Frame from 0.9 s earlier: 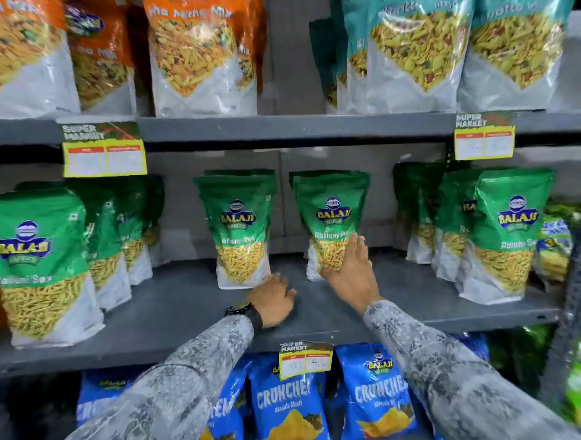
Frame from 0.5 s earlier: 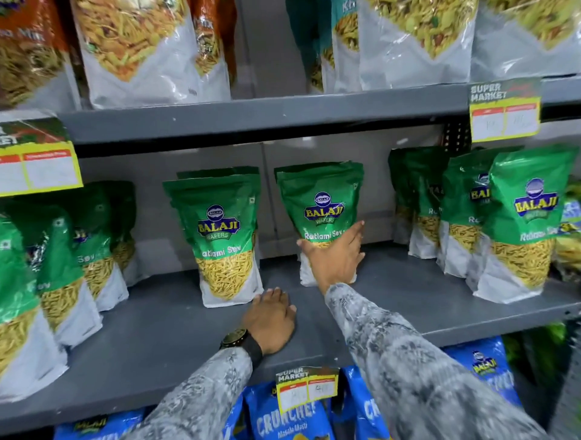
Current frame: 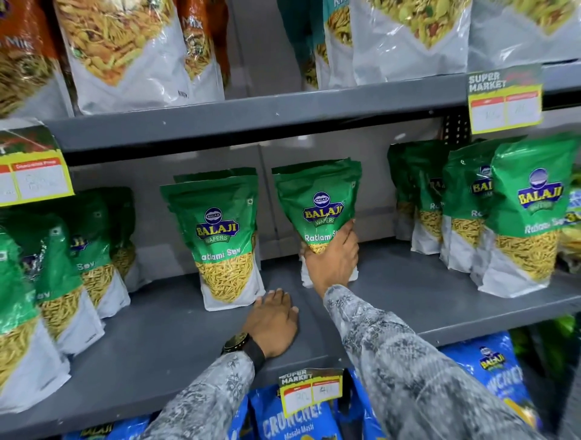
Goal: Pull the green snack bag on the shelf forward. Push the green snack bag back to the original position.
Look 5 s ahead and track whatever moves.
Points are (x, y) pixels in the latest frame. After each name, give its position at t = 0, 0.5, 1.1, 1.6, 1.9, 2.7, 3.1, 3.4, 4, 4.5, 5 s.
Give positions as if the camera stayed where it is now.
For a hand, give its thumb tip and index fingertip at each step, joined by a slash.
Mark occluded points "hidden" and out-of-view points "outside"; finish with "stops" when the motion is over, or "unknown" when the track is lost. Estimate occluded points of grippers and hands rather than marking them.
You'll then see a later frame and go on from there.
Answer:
green Balaji Ratlami Sev bag: (322, 223) (337, 236) (363, 249) (366, 250) stops
green Balaji Ratlami Sev bag: (221, 243) (221, 243) (221, 243) (221, 243) (221, 243) (219, 241) (218, 251) (215, 264) (207, 284) (196, 288) (206, 278)
left hand: (294, 307)/(287, 292) (294, 307)/(287, 294) (293, 307)/(287, 306) (273, 306)/(271, 294) (201, 320)/(201, 303) (166, 318)/(166, 309) (167, 319)/(167, 309) (166, 319)/(166, 318) (166, 319)/(165, 320) (167, 319)/(165, 320) (167, 319)/(167, 315)
right hand: (300, 248)/(353, 229) (315, 261)/(375, 231) (340, 281)/(408, 241) (343, 274)/(420, 231) (270, 282)/(331, 215) (183, 276)/(259, 250) (186, 286)/(259, 256) (180, 308)/(263, 269) (167, 337)/(265, 287) (159, 364)/(271, 297) (172, 341)/(256, 281)

